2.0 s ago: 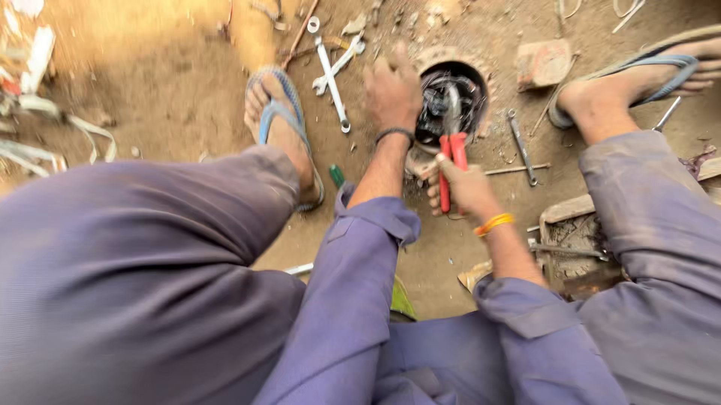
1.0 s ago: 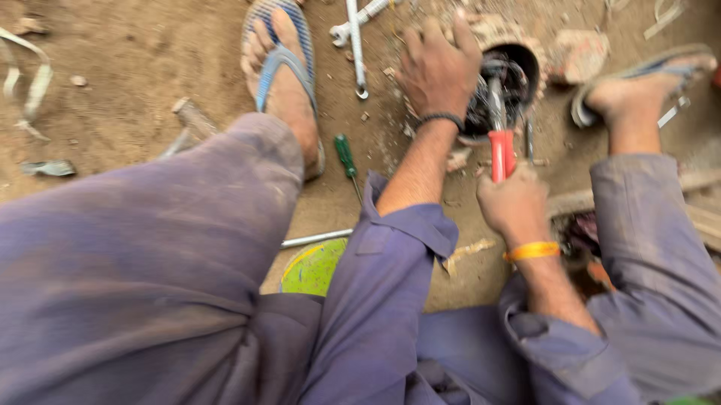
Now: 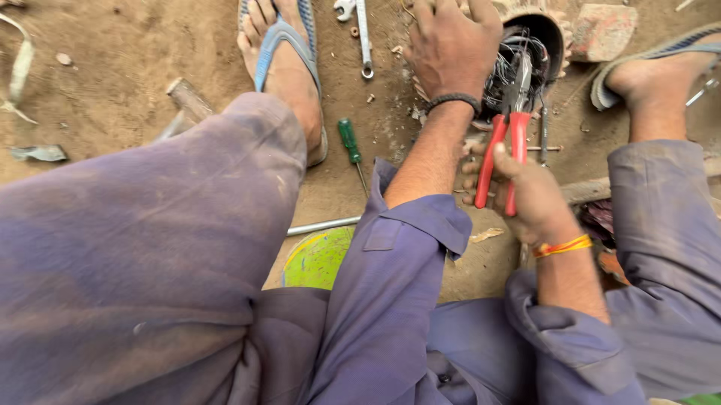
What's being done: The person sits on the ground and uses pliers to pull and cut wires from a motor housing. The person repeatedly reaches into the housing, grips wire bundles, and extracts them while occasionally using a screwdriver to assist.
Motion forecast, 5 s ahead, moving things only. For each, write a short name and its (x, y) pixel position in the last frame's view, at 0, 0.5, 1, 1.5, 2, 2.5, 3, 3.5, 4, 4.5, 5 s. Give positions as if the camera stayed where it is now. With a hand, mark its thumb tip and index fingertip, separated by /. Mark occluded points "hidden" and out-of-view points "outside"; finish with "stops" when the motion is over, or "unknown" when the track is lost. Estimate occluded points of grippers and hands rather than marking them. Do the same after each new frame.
red-handled pliers: (513, 121) (510, 115) (552, 94) (502, 127) (499, 129) (502, 126) (494, 125) (495, 122) (487, 120) (490, 127) (487, 129)
round finned motor housing with wires: (516, 62) (511, 58) (512, 64) (508, 65) (513, 61) (507, 61) (506, 58) (506, 55) (503, 51) (499, 57) (502, 64)
left hand: outside/(455, 1) (487, 2)/(445, 6) (491, 6)/(440, 1) (491, 16)/(451, 17) (495, 13)/(444, 6) (493, 10)/(439, 5) unknown
right hand: (499, 147)/(475, 149) (505, 129)/(492, 144) (527, 149)/(548, 152) (480, 146)/(472, 154) (477, 158)/(472, 164) (500, 142)/(470, 152) (488, 145)/(469, 152) (490, 136)/(471, 141) (477, 125)/(454, 140) (488, 134)/(467, 157) (501, 132)/(461, 165)

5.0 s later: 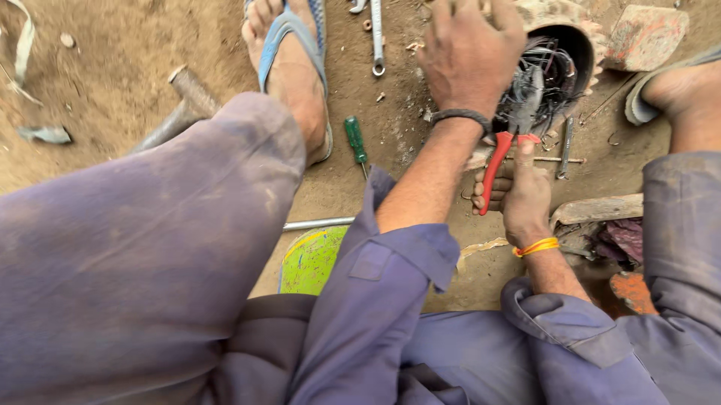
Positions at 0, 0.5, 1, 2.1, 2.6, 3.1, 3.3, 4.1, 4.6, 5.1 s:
red-handled pliers: (516, 138) (520, 143) (553, 140) (518, 142) (520, 147) (515, 162) (528, 172) (497, 148) (528, 203) (638, 238)
round finned motor housing with wires: (539, 70) (534, 80) (527, 82) (529, 83) (526, 85) (523, 88) (529, 103) (546, 66) (566, 114) (585, 128)
left hand: (490, 1)/(473, 9) outside (488, 5)/(468, 14) (500, 28)/(451, 13) unknown
right hand: (531, 143)/(485, 173) (519, 153)/(497, 149) (513, 154)/(497, 149) (517, 175)/(496, 164) (509, 166)/(487, 180) (495, 191)/(491, 207) (500, 179)/(499, 197) (490, 180)/(457, 169) (519, 225)/(482, 213) (638, 248)/(600, 217)

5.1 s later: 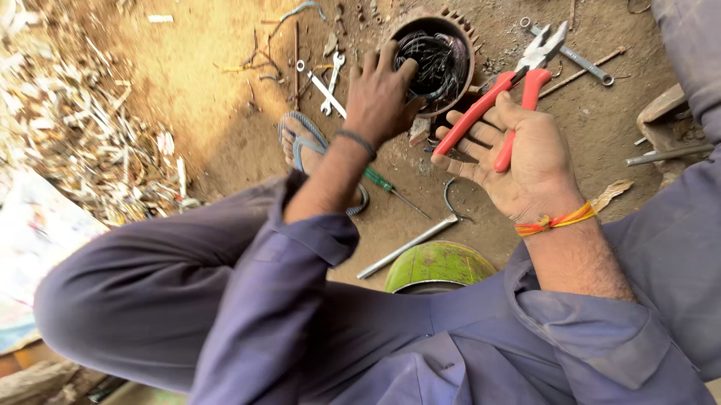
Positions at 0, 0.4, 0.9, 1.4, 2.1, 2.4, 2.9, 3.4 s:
red-handled pliers: (516, 88) (519, 92) (532, 86) (552, 75) (552, 84) (511, 96) (548, 90) (536, 95)
round finned motor housing with wires: (430, 63) (430, 63) (430, 63) (430, 63) (430, 63) (430, 63) (414, 76) (404, 87)
left hand: (415, 100)/(410, 66) (412, 78)/(400, 60) (399, 60)/(393, 54) (413, 88)/(399, 60) (410, 86)/(412, 74) (410, 69)/(416, 68) (442, 108)/(433, 100) (448, 88)/(416, 90)
right hand: (505, 97)/(477, 98) (508, 91)/(474, 104) (526, 83)/(485, 97) (543, 71)/(499, 82) (545, 80)/(503, 90) (499, 100)/(471, 113) (544, 83)/(502, 96) (543, 82)/(497, 94)

